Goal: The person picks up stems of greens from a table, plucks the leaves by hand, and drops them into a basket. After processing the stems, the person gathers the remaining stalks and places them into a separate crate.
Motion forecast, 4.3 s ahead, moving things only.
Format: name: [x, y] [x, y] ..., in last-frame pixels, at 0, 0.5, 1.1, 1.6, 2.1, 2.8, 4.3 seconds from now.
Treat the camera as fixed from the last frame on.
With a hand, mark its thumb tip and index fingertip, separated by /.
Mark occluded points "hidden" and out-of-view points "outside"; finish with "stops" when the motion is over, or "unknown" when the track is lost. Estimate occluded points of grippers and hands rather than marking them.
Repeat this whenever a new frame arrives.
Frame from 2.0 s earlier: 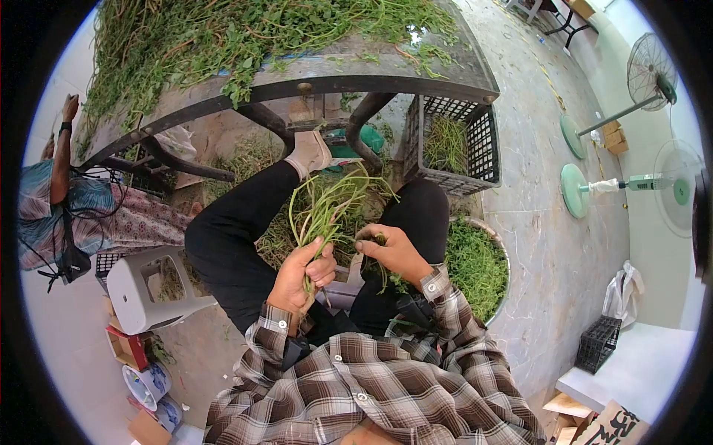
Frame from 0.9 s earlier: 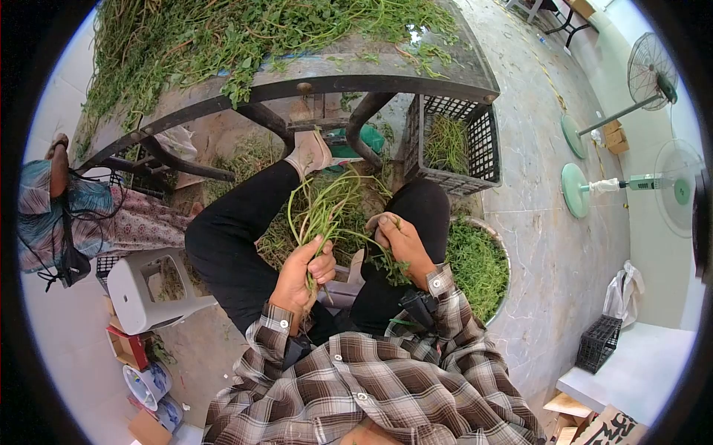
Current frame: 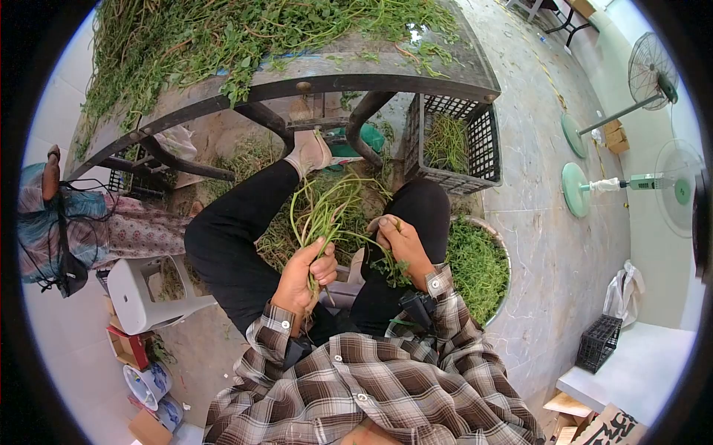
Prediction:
handful of plucked leaves: [392, 260] [403, 254] [449, 243] [473, 244] [465, 246] [448, 251] [447, 252]
right hand: [381, 218]/[373, 230] [399, 210]/[388, 221] [463, 194]/[447, 202] [486, 204]/[471, 208] [475, 208]/[462, 212] [454, 212]/[444, 216] [453, 213]/[442, 217]

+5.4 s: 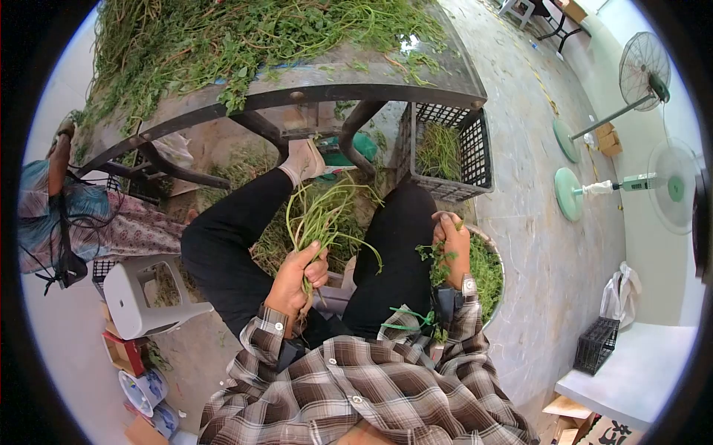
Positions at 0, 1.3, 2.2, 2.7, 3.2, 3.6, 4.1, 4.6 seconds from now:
bunch of green stems: [312, 236] [331, 243] [340, 259] [339, 271] [345, 264] [349, 267] [342, 277] [346, 266]
handful of plucked leaves: [439, 251] [383, 212] [412, 222] [381, 266] [408, 207] [419, 217] [398, 275] [403, 226]
left hand: [314, 240]/[320, 256] [330, 266]/[330, 256] [330, 277]/[327, 269] [328, 281]/[330, 271] [328, 279]/[326, 272] [332, 284]/[332, 275] [329, 290]/[334, 277] [328, 282]/[331, 270]
right hand: [444, 214]/[435, 218] [375, 193]/[366, 167] [391, 206]/[385, 193] [349, 262]/[352, 242] [398, 190]/[405, 185] [393, 192]/[393, 197] [368, 267]/[356, 260] [393, 228]/[385, 213]

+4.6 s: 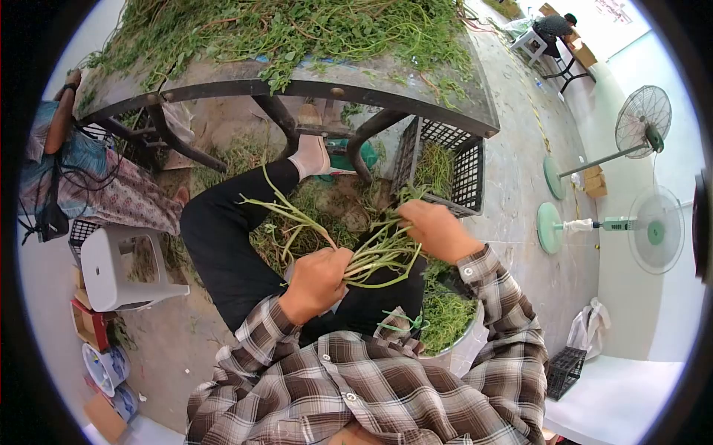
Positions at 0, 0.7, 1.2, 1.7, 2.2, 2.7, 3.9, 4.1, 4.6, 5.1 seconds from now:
bunch of green stems: [360, 260] [359, 261] [354, 263] [338, 231] [328, 207] [337, 219] [334, 206] [345, 205] [348, 199] [328, 204]
handful of plucked leaves: [417, 230] [435, 235] [411, 270] [466, 205] [457, 220] [433, 216] [486, 238] [486, 260] hidden hidden
left hand: [340, 274]/[346, 262] [340, 273]/[346, 264] [335, 280]/[346, 260] [330, 254]/[328, 246] [315, 232]/[323, 238] [322, 240]/[326, 245] [314, 232]/[316, 255] [322, 229]/[324, 251] [328, 226]/[331, 247] [314, 232]/[330, 223]
right hand: [408, 231]/[403, 216] [413, 219]/[417, 224] [377, 246]/[381, 242] [461, 175]/[459, 183] [450, 176]/[440, 181] [408, 196]/[396, 168] [490, 211]/[484, 214] [490, 236]/[484, 239] [469, 263]/[474, 254] [400, 200]/[391, 175]

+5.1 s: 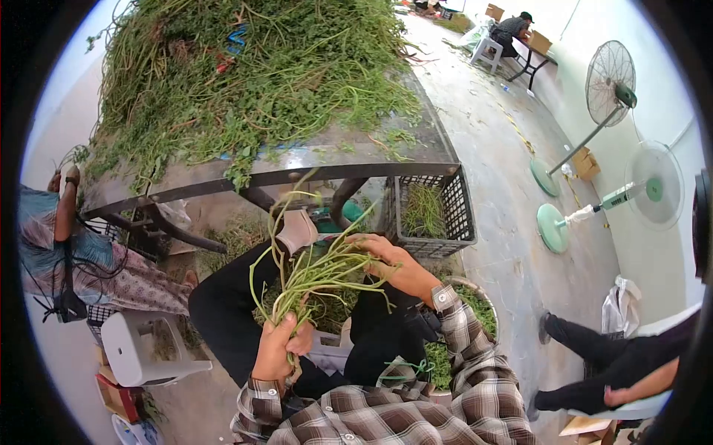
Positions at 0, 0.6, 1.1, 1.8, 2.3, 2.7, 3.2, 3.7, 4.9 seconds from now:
bunch of green stems: [301, 284] [354, 307] [294, 281] [289, 278] [287, 274] [287, 270] [290, 271] [284, 274] [290, 289]
left hand: [290, 311]/[306, 299] [342, 326]/[354, 318] [292, 297]/[302, 312] [282, 300]/[300, 314] [292, 298]/[300, 302] [286, 293]/[292, 285] [291, 294]/[295, 284] [286, 295]/[291, 285] [290, 290]/[295, 289]
right hand: [368, 265]/[354, 244] [452, 238]/[450, 244] [476, 299]/[477, 293] [312, 307]/[297, 292] [288, 294]/[294, 273] [291, 286]/[295, 277] [294, 288]/[293, 275] [292, 291]/[290, 279] [306, 291]/[303, 286]

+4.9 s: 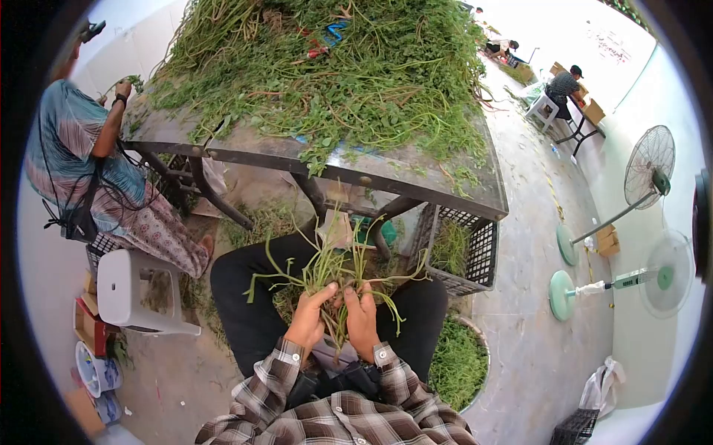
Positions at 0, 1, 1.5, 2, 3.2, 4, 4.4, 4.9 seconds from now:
bunch of green stems: [331, 284] [318, 263] [318, 257] [300, 261] [325, 277] [312, 274] stops
left hand: [332, 284]/[335, 284] [324, 262]/[332, 286] [321, 256]/[334, 284] [293, 266]/[306, 295] [338, 282]/[342, 281] [328, 280]/[338, 277] stops
right hand: [347, 289]/[344, 284] [425, 288]/[418, 288] [435, 279]/[430, 282] [453, 259]/[447, 264] [336, 302]/[350, 269] [341, 310]/[338, 302] [347, 299]/[345, 302] [338, 305]/[337, 296]

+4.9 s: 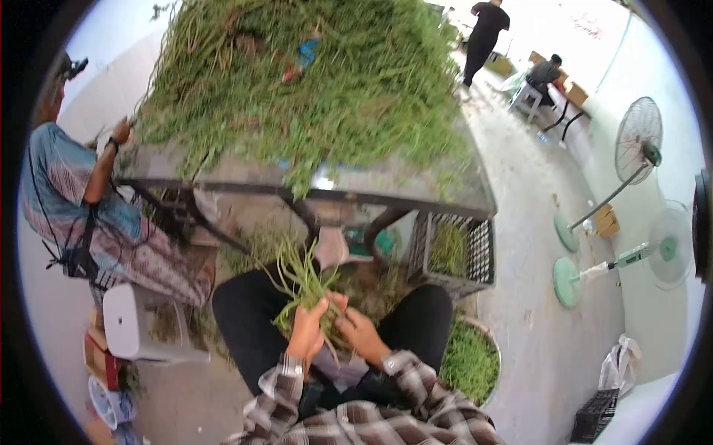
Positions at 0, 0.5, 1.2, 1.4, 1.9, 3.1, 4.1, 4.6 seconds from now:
bunch of green stems: [312, 294] [311, 292] [364, 300] [305, 265] [303, 276] [321, 293] [313, 289] [311, 292]
left hand: [324, 299]/[330, 293] [321, 296]/[329, 308] [354, 312]/[352, 313] [316, 261]/[320, 283] [313, 276]/[321, 295] [336, 294]/[338, 302] [327, 286]/[334, 292] [313, 287]/[328, 284]
right hand: [337, 321]/[336, 312] [332, 326]/[326, 324] [353, 337]/[354, 333] [347, 305]/[350, 305] [408, 249]/[402, 262] [343, 304]/[337, 314] [487, 341]/[492, 334] [369, 321]/[366, 313]

